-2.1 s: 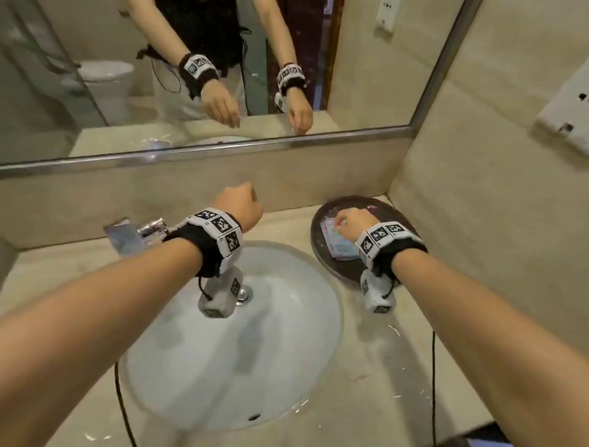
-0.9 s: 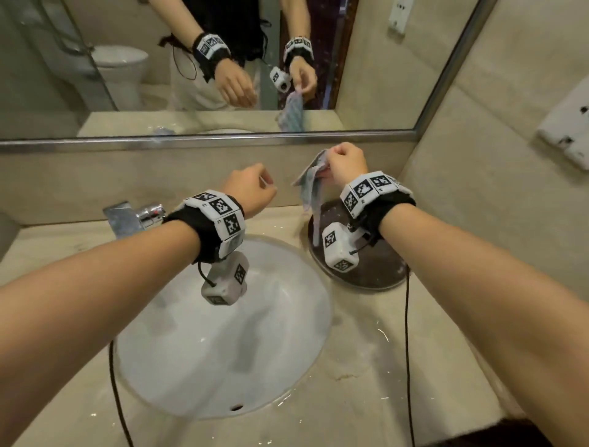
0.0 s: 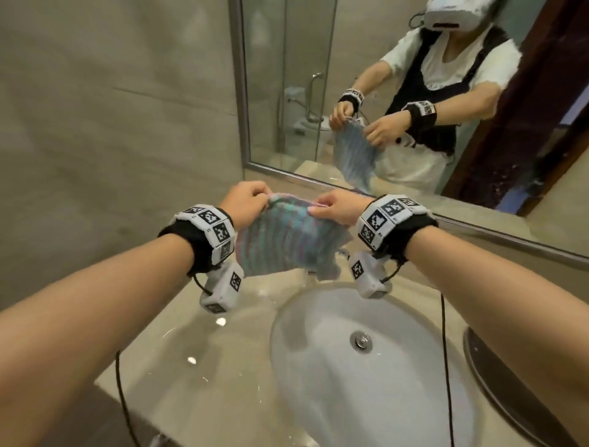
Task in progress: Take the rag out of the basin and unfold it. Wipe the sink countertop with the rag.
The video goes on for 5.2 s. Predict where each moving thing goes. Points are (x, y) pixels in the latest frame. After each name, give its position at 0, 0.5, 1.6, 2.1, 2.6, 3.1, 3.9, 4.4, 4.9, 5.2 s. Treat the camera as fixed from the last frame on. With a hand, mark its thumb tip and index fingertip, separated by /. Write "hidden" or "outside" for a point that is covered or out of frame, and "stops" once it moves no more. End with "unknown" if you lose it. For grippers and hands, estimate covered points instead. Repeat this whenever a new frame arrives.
blue and pink striped rag: (287, 236) (249, 221) (249, 271) (260, 259) (272, 240) (270, 239) (228, 281) (188, 309) (156, 333) (159, 334)
left hand: (262, 199)/(271, 205) (225, 184)/(233, 191) (232, 270)/(238, 267) (246, 262)/(247, 263) (262, 244)/(263, 237) (260, 244)/(264, 238) (200, 298)/(210, 286) (155, 341)/(165, 324) (128, 383)/(140, 357) (126, 381)/(138, 364)
right hand: (306, 210)/(313, 219) (271, 197)/(292, 203) (269, 269)/(272, 264) (281, 277)/(281, 268) (288, 259)/(290, 245) (288, 261)/(287, 246) (254, 295)/(252, 282) (215, 312)/(212, 298) (169, 332)/(188, 311) (145, 368)/(186, 316)

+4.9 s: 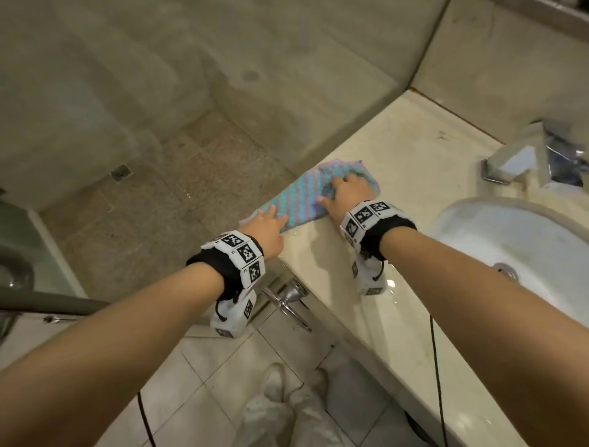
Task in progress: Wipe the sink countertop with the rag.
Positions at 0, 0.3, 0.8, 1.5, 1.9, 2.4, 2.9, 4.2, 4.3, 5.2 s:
blue and pink striped rag: (306, 195) (311, 198) (334, 229) (399, 298) (439, 363) outside outside outside outside outside
left hand: (279, 235)/(286, 214) (281, 232)/(287, 220) (309, 255)/(318, 210) (384, 327)/(397, 276) (432, 384)/(449, 329) outside/(549, 421) outside outside outside outside
right hand: (318, 198)/(334, 182) (292, 226)/(331, 187) (328, 265)/(354, 211) (402, 334)/(422, 271) (448, 391)/(461, 328) outside outside outside outside outside

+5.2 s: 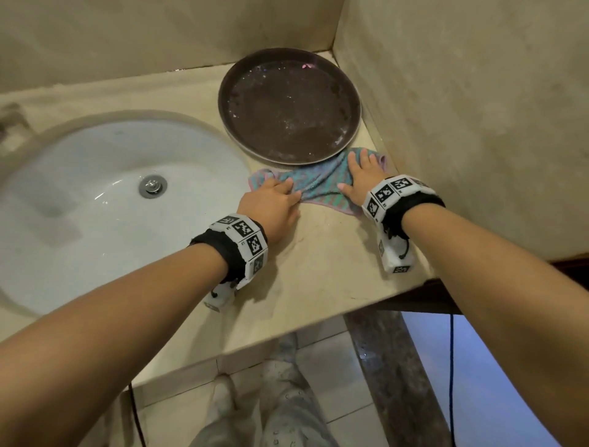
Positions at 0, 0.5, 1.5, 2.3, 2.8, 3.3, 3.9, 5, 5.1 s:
blue and pink striped rag: (318, 181) (294, 229) (200, 278) (142, 80) (159, 86) (102, 94) (88, 93) (160, 84) (158, 86)
left hand: (298, 209)/(297, 197) (258, 256)/(259, 249) (153, 289)/(153, 282) (110, 101)/(117, 95) (160, 114)/(156, 88) (97, 121)/(92, 98) (84, 114)/(71, 94) (171, 106)/(156, 82) (166, 109)/(156, 86)
right hand: (339, 183)/(354, 152) (311, 236)/(327, 200) (213, 249)/(210, 246) (181, 82)/(187, 64) (184, 108)/(185, 88) (130, 110)/(123, 91) (117, 115)/(106, 93) (201, 99)/(187, 79) (200, 98)/(188, 83)

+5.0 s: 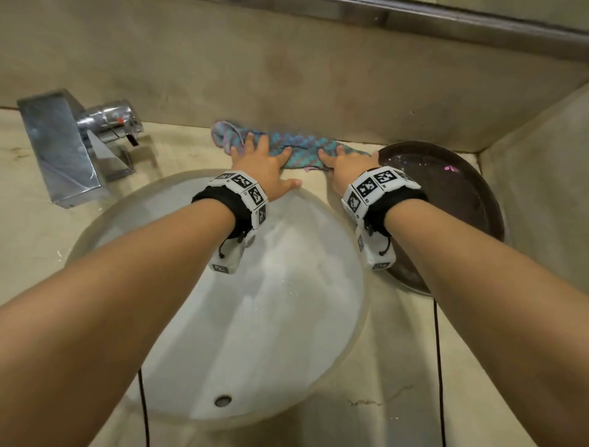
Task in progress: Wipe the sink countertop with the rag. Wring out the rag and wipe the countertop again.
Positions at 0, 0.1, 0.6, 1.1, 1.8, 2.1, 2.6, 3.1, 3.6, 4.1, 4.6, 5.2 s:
blue and pink striped rag: (294, 150) (292, 152) (276, 178) (223, 153) (190, 105) (144, 117) (109, 123) (104, 129) (165, 159) (177, 177) (105, 193) outside
left hand: (300, 180)/(288, 145) (294, 181)/(287, 149) (259, 195)/(259, 179) (244, 168)/(219, 133) (157, 77)/(148, 52) (105, 156)/(92, 108) (138, 186)/(140, 133) (141, 167)/(134, 146) (168, 180)/(165, 179) (164, 189)/(171, 190) (110, 221)/(91, 185) outside
right hand: (331, 178)/(320, 149) (331, 177)/(320, 154) (301, 167)/(282, 163) (249, 76)/(202, 75) (157, 185)/(188, 116) (184, 133)/(163, 129) (137, 125)/(122, 110) (170, 173)/(49, 40) (170, 152)/(172, 146) (184, 180)/(186, 175) (105, 202)/(116, 179) outside

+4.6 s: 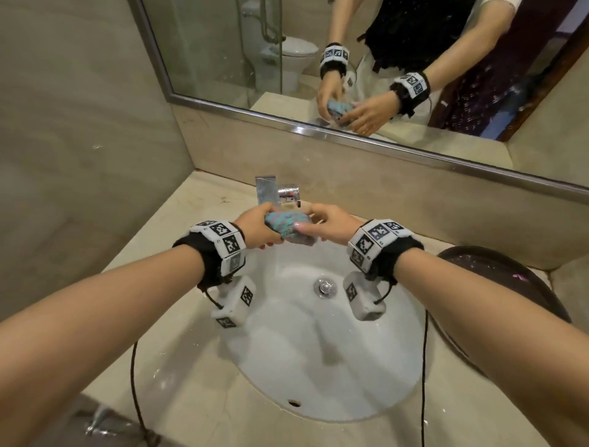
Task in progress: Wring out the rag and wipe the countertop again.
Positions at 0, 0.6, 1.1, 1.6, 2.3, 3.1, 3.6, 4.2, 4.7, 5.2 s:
blue and pink striped rag: (289, 225) (195, 216) (174, 200) (177, 180) (193, 241) (219, 190) (219, 189) (194, 223) (163, 284) (114, 321)
left hand: (283, 240)/(281, 220) (161, 238)/(166, 231) (159, 216)/(166, 206) (135, 179)/(160, 175) (179, 254)/(188, 233) (212, 200)/(216, 183) (211, 198)/(216, 181) (183, 236)/(187, 215) (154, 304)/(152, 277) (103, 345)/(101, 314)
right hand: (294, 228)/(296, 220) (203, 210)/(206, 204) (182, 191)/(181, 187) (198, 168)/(204, 169) (192, 259)/(201, 245) (216, 206)/(228, 192) (218, 203)/(228, 188) (195, 243)/(202, 220) (169, 309)/(170, 278) (123, 351)/(124, 315)

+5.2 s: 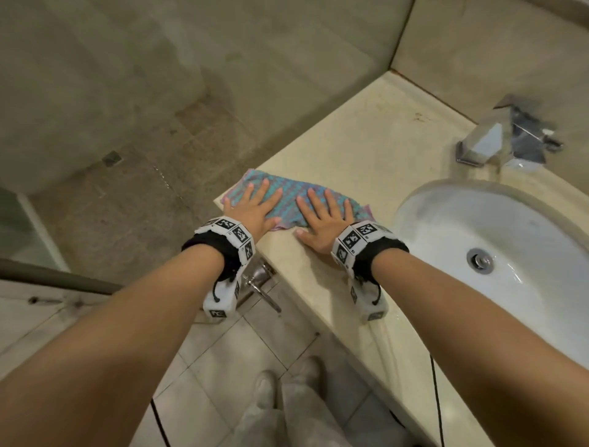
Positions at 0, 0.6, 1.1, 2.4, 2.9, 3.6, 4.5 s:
blue and pink striped rag: (292, 200) (312, 227) (345, 275) outside outside outside outside
left hand: (279, 217)/(280, 188) (296, 242)/(303, 213) (329, 286)/(336, 254) outside outside outside outside
right hand: (295, 230)/(298, 198) (314, 257)/(322, 224) (340, 315)/(352, 276) outside outside outside outside

